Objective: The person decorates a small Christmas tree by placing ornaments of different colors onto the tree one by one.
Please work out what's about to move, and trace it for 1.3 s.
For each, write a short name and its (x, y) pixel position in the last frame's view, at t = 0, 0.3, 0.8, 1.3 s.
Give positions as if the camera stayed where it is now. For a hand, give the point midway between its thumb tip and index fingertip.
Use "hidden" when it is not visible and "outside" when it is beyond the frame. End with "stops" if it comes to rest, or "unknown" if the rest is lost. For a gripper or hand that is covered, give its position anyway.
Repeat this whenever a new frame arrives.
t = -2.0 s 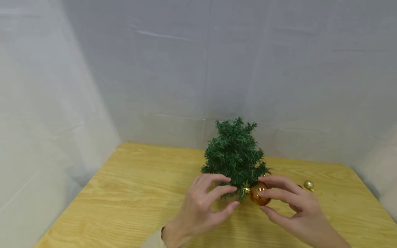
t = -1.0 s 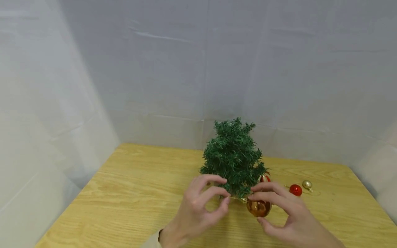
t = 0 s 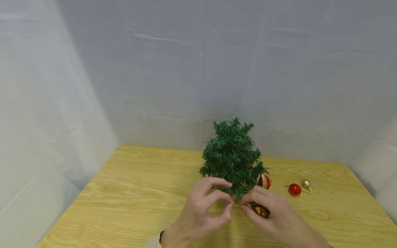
shiny copper ball ornament: (260, 209) (255, 208) (242, 206) (245, 189)
left hand: (224, 201) (224, 200) (228, 191) (236, 171)
right hand: (236, 205) (236, 201) (242, 192) (249, 172)

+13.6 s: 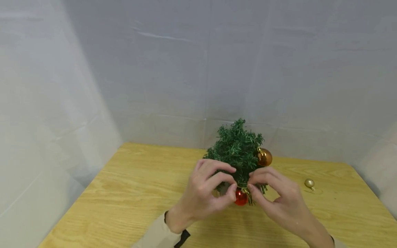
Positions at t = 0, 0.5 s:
shiny red ball ornament: (240, 197) (235, 185)
left hand: (228, 182) (226, 171)
right hand: (241, 185) (239, 173)

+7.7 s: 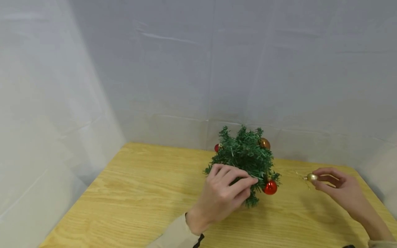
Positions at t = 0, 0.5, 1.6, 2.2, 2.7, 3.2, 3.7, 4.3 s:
small gold ball ornament: (312, 178) (316, 185) (298, 194) (281, 197) (276, 199) (271, 204) stops
left hand: (247, 181) (247, 180) (244, 181) (245, 183) (242, 187) (237, 182) (236, 182) (233, 182)
right hand: (304, 177) (310, 184) (294, 194) (278, 197) (273, 196) (260, 198) (254, 198) (248, 193)

